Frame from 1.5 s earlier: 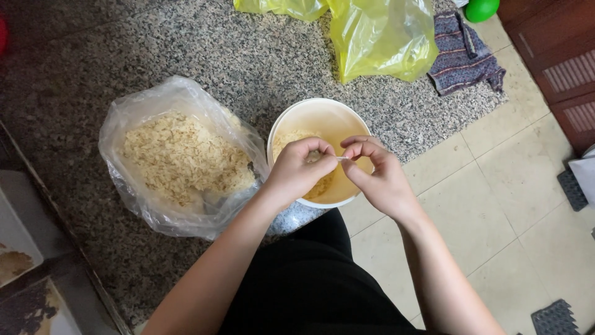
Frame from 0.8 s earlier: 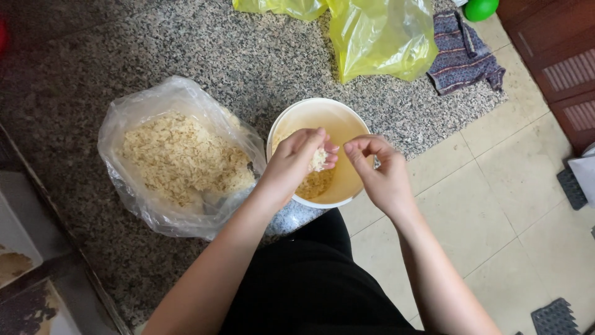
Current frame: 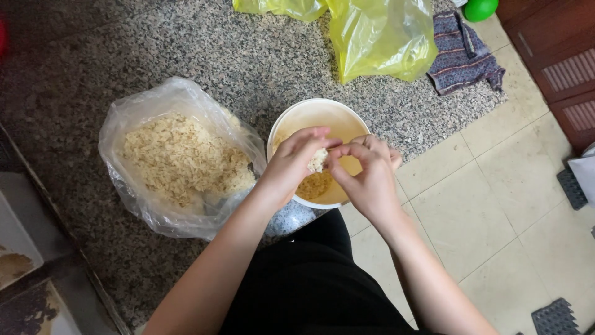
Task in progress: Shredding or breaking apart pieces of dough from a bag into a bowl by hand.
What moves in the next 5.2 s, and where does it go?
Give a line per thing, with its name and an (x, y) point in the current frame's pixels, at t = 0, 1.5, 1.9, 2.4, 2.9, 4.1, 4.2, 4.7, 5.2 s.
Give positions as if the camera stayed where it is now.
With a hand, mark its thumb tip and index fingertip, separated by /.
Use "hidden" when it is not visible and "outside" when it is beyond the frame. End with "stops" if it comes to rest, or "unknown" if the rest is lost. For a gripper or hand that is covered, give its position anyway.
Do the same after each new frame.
small clump of pale shredded dough: (318, 161) (326, 153) (327, 151) (318, 157) (327, 150) (323, 155) (322, 155) (306, 154) (323, 158)
left hand: (325, 137)/(328, 130) (330, 154)/(334, 143) (332, 155)/(331, 139) (326, 158)/(326, 142) (331, 156)/(330, 145) (328, 151)/(329, 149) (327, 150)/(328, 149) (301, 140)/(307, 133) (332, 158)/(333, 158)
right hand: (329, 158)/(333, 159) (364, 145)/(361, 148) (342, 151)/(344, 149) (333, 154)/(333, 151) (347, 144)/(345, 144) (369, 142)/(365, 147) (365, 142)/(362, 148) (384, 138)/(375, 142) (340, 151)/(331, 156)

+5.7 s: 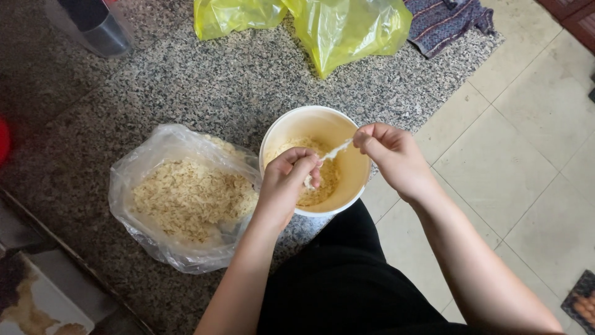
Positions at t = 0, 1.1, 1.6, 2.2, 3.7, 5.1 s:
small clump of pale shredded dough: (312, 170) (315, 166) (319, 162) (307, 168) (305, 175) (299, 164)
left hand: (316, 161)/(318, 159) (322, 162)/(323, 160) (320, 163)/(321, 161) (322, 163)/(323, 159) (307, 148)/(314, 154) (297, 151)/(301, 131)
right hand: (358, 137)/(353, 143) (332, 160)/(327, 158) (332, 155)/(332, 153) (327, 160)/(328, 158) (318, 181)/(318, 164) (310, 179)/(315, 174)

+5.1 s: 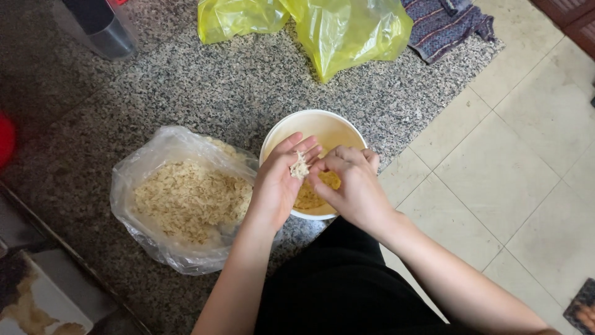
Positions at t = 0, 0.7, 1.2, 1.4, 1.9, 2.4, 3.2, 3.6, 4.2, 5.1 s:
small clump of pale shredded dough: (299, 167) (314, 157) (309, 159) (313, 159) (318, 160) (314, 168) (318, 162) (320, 158) (319, 166) (321, 166)
left hand: (298, 154)/(301, 134) (312, 161)/(309, 146) (317, 162)/(314, 146) (318, 165)/(313, 149) (322, 161)/(323, 158) (316, 160)/(318, 159) (320, 159)/(320, 153) (322, 161)/(323, 158) (317, 168)/(321, 167) (321, 170)/(323, 169)
right hand: (310, 182)/(316, 177) (338, 155)/(338, 146) (325, 159)/(326, 149) (331, 156)/(333, 149) (329, 156)/(329, 153) (337, 150)/(335, 147) (325, 165)/(328, 160) (330, 159)/(329, 158) (358, 136)/(359, 138) (344, 148)/(344, 149)

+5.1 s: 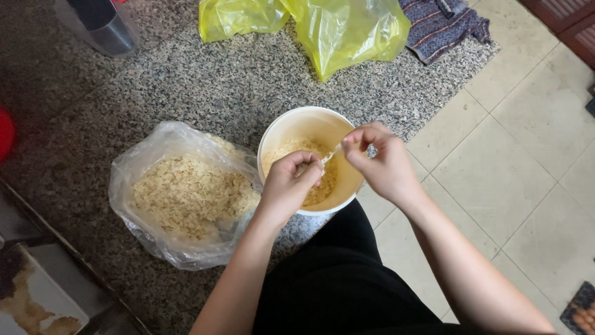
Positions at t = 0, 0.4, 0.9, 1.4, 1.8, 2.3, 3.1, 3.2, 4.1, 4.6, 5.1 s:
small clump of pale shredded dough: (322, 164) (322, 162) (322, 164) (322, 162) (321, 164) (319, 162) (321, 165) (319, 165) (309, 165) (305, 166) (310, 172)
left hand: (321, 167)/(324, 167) (322, 165)/(325, 165) (322, 168)/(324, 167) (322, 166)/(324, 165) (322, 167)/(324, 166) (324, 160)/(325, 158) (323, 169)/(325, 168) (322, 168)/(324, 168) (306, 159)/(307, 145) (298, 153)/(309, 139) (308, 150)/(314, 134)
right hand: (345, 146)/(345, 147) (331, 162)/(330, 157) (332, 158)/(333, 156) (332, 160)/(332, 155) (331, 158)/(332, 153) (338, 155)/(336, 150) (339, 155)/(340, 152) (349, 144)/(347, 143) (323, 161)/(323, 155) (343, 150)/(349, 148) (317, 162)/(321, 159)

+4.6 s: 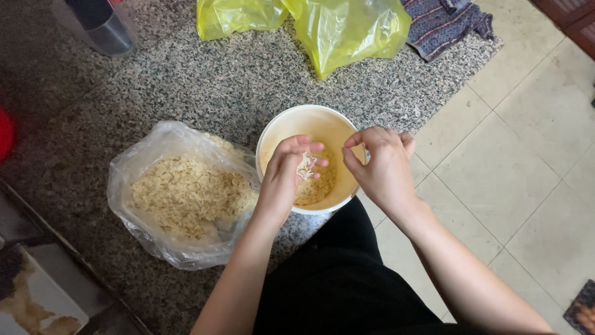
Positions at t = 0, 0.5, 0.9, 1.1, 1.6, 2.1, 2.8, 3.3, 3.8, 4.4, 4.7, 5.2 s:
small clump of pale shredded dough: (306, 167) (311, 173) (314, 167) (316, 167) (316, 168) (318, 166) (319, 161) stops
left hand: (299, 153)/(309, 140) (308, 150)/(315, 135) (311, 161)/(321, 143) (311, 158)/(319, 139) (313, 157)/(319, 138) (316, 164)/(308, 136) (315, 164)/(315, 144) stops
right hand: (343, 151)/(349, 148) (317, 162)/(321, 160) (347, 142)/(349, 146) (339, 148)/(344, 144) (345, 142)/(345, 143) (324, 160)/(327, 158) (344, 143)/(344, 144) (324, 161)/(323, 154) (342, 149)/(348, 148) (336, 151)/(340, 153) (333, 154)/(337, 151) (343, 147)/(348, 145)

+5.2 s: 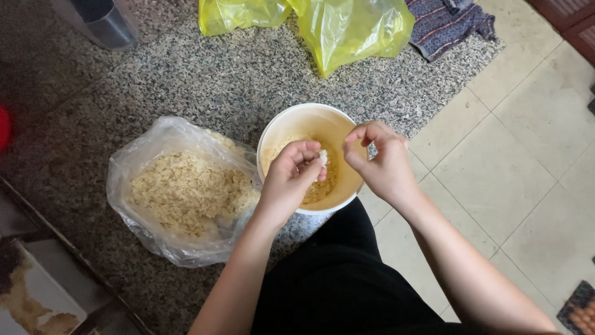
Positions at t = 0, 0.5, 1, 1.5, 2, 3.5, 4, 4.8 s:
small clump of pale shredded dough: (323, 159) (324, 161) (322, 162) (326, 161) (322, 165) (316, 172) (313, 169) (323, 155)
left hand: (320, 163)/(318, 146) (322, 163)/(320, 146) (319, 166)/(318, 151) (322, 162)/(326, 161) (321, 160)/(324, 159) (314, 151)/(326, 154) (309, 157)/(313, 136) (323, 157)/(324, 152)
right hand: (345, 145)/(350, 143) (337, 146)/(339, 150) (358, 128)/(357, 137) (331, 150)/(333, 150) (329, 155)/(331, 149) (327, 151)/(328, 151) (321, 162)/(323, 157) (333, 150)/(332, 148)

